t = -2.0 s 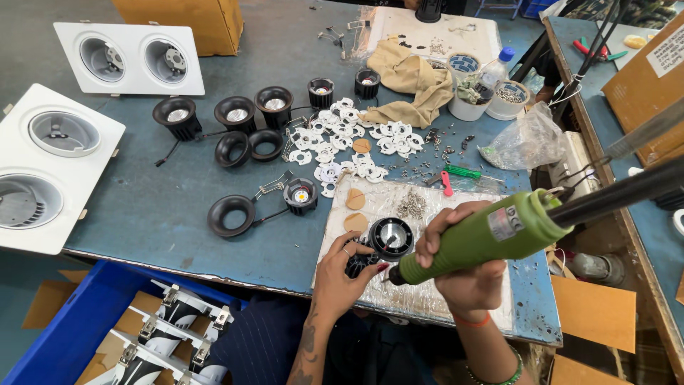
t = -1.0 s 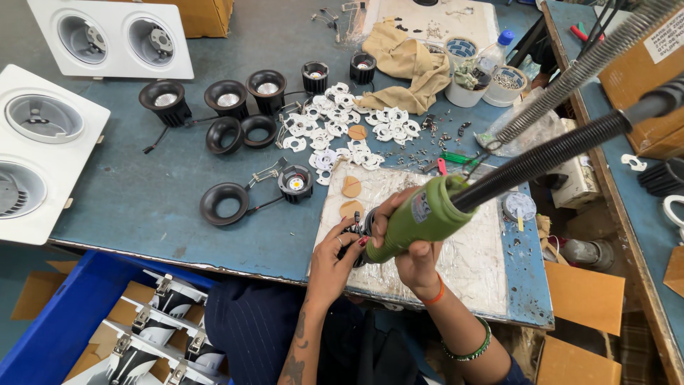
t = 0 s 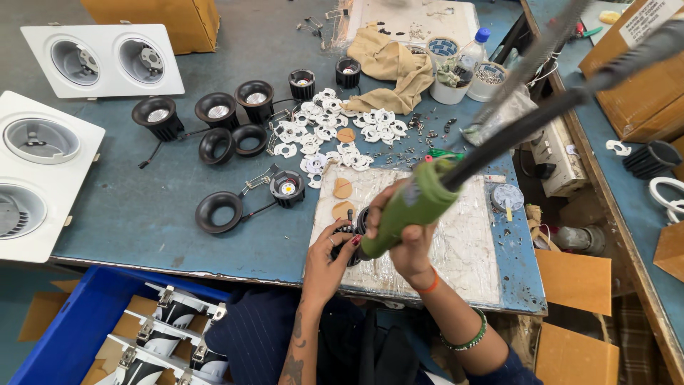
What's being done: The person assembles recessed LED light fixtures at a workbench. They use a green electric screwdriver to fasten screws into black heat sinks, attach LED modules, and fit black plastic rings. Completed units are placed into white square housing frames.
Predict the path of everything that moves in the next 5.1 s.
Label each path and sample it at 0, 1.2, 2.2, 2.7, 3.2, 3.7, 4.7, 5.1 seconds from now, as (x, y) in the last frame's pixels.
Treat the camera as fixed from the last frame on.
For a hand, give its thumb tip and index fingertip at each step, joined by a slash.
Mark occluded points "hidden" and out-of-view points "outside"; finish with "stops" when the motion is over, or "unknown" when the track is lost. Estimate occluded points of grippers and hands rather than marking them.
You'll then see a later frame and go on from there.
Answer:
green electric screwdriver: (408, 211) (578, 208) (553, 189) (633, 143) (535, 152) stops
small green-handled screwdriver: (449, 155) (449, 155) (449, 155) (449, 155) (447, 152) (410, 236) (365, 248) (361, 248)
left hand: (356, 241)/(356, 237) (359, 255)/(355, 229) (350, 246)/(347, 224) (358, 265)/(351, 226) (363, 257)/(356, 230) (347, 249)/(353, 230) stops
right hand: (415, 232)/(389, 195) (582, 225)/(501, 174) (559, 219)/(568, 175) (519, 189)/(523, 168) (459, 156)/(447, 144) (412, 243)/(427, 211) (369, 256)/(378, 230) (367, 255)/(372, 232)

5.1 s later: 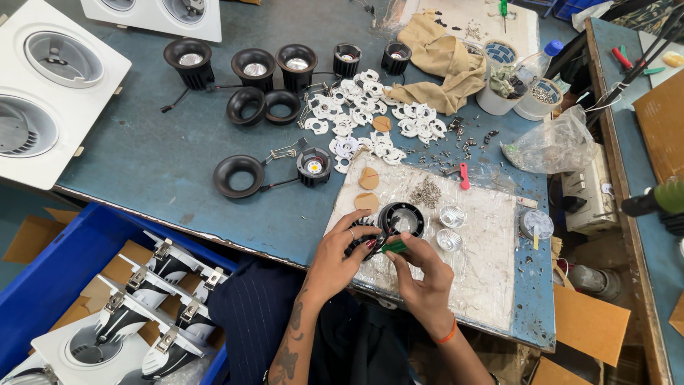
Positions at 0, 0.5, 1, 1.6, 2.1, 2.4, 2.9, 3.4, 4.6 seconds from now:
small green-handled screwdriver: (391, 246) (388, 244) (383, 246) (385, 243) (384, 244) (386, 243) (387, 244) (396, 252) (410, 267)
right hand: (391, 254)/(404, 232) (393, 246)/(402, 230) (386, 244)/(388, 225) (391, 244)/(387, 223) (395, 245)/(387, 224) (388, 245)/(391, 224) (387, 245)/(391, 226) (415, 254)/(405, 239) (407, 271)/(420, 246)

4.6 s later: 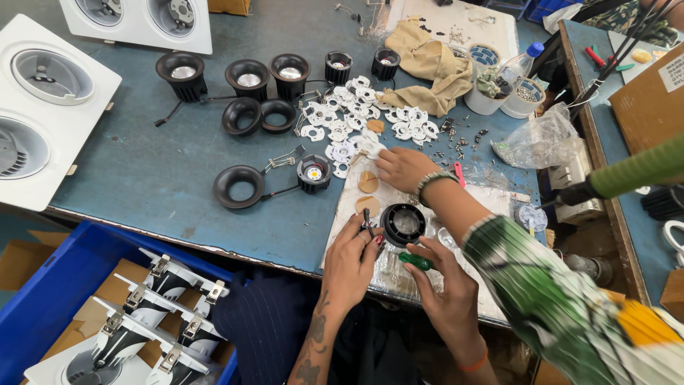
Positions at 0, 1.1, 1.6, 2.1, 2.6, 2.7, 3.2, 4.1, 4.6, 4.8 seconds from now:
small green-handled screwdriver: (414, 260) (396, 259) (392, 259) (394, 258) (390, 258) (392, 255) (385, 249) (387, 249) (387, 244) (393, 244)
left hand: (376, 240)/(373, 226) (375, 241)/(372, 217) stops
right hand: (409, 265)/(421, 239) (396, 264)/(402, 236) (394, 267)/(397, 238) (401, 265)/(402, 230) (396, 269)/(392, 236) (400, 266)/(396, 233) (392, 260)/(393, 243) (396, 250)/(395, 233) (391, 252)/(391, 236) (403, 248)/(399, 224)

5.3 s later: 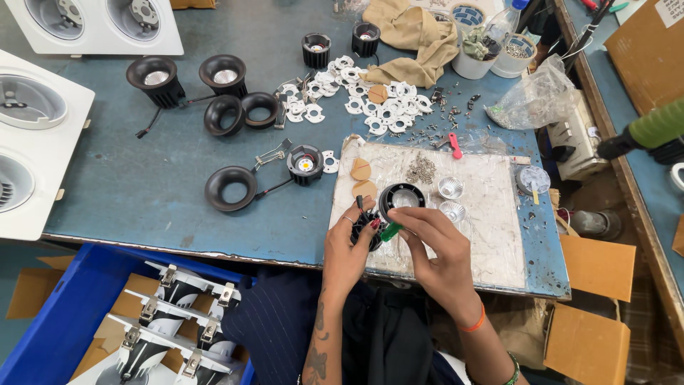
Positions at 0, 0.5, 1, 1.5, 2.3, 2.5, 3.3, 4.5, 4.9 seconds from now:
black finned heat sink with LED module: (367, 231) (367, 230) (367, 230) (368, 231) (361, 226) (362, 224) (376, 224) (349, 224) (360, 238)
small green-handled screwdriver: (390, 231) (391, 230) (391, 230) (416, 233) (404, 235) (425, 238) stops
left hand: (374, 222)/(369, 200) (373, 222)/(369, 200) (372, 222)/(370, 200) (373, 223)/(369, 202) (346, 214)/(349, 205) (342, 216)/(344, 206) (392, 254)/(405, 238) (318, 218)/(329, 205) (339, 220)/(355, 217)
right hand: (402, 233)/(394, 212) (403, 232)/(397, 214) (402, 234)/(397, 213) (434, 233)/(428, 215) (402, 253)/(402, 243) (382, 241)/(383, 232) (388, 239)/(381, 229) (373, 238)/(374, 207) (375, 240)/(375, 214)

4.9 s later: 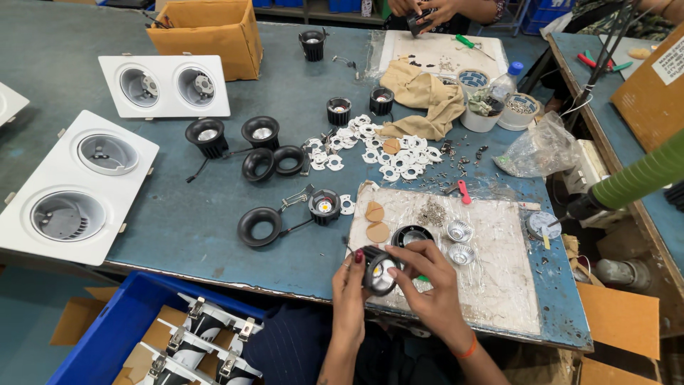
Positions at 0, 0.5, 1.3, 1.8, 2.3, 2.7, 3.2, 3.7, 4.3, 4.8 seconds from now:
green electric screwdriver: (639, 179) (639, 179) (639, 179) (639, 179) (639, 179) outside outside outside (659, 236) (639, 230)
black finned heat sink with LED module: (377, 271) (381, 289) (382, 293) (380, 291) (379, 271) (449, 295) (502, 279) stops
left hand: (358, 255)/(373, 252) (366, 259)/(378, 271) (386, 267)/(384, 272) (387, 270)/(380, 272) (371, 269)/(370, 253) (461, 316)/(449, 276) (504, 304)/(514, 279) (522, 280)/(509, 272) (507, 279)/(506, 278) (508, 280)/(508, 279)
right hand: (391, 273)/(389, 248) (397, 287)/(388, 273) (406, 286)/(403, 285) (403, 283)/(403, 286) (473, 245)/(479, 238) outside/(680, 105) outside outside/(615, 264) outside/(579, 251) (662, 267)/(566, 245)

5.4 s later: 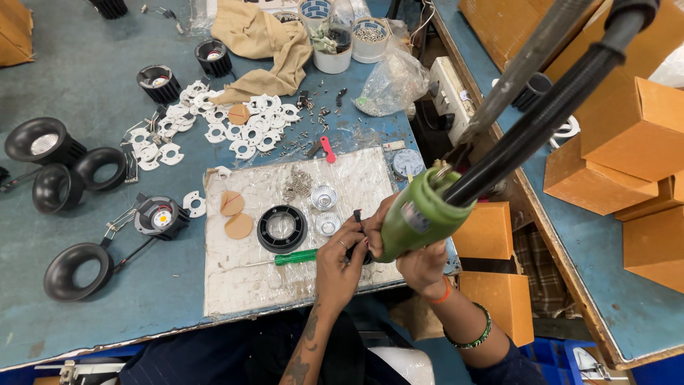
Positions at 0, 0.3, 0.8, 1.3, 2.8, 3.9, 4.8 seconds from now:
green electric screwdriver: (417, 219) (419, 225) (423, 222) (427, 226) (494, 184) (460, 7) (460, 7)
black finned heat sink with LED module: (359, 243) (359, 243) (359, 244) (359, 246) (363, 244) (184, 257) (218, 223)
left hand: (364, 243)/(364, 240) (364, 243)/(364, 241) (365, 243)/(364, 241) (363, 243)/(366, 244) (376, 250)/(368, 233) (138, 255)/(170, 232) (226, 233)/(219, 205)
right hand: (446, 244)/(384, 218) (444, 253)/(386, 221) (452, 249)/(391, 217) (462, 253)/(395, 221) (517, 221)/(448, 182) (315, 249)/(325, 201) (278, 247)/(262, 192)

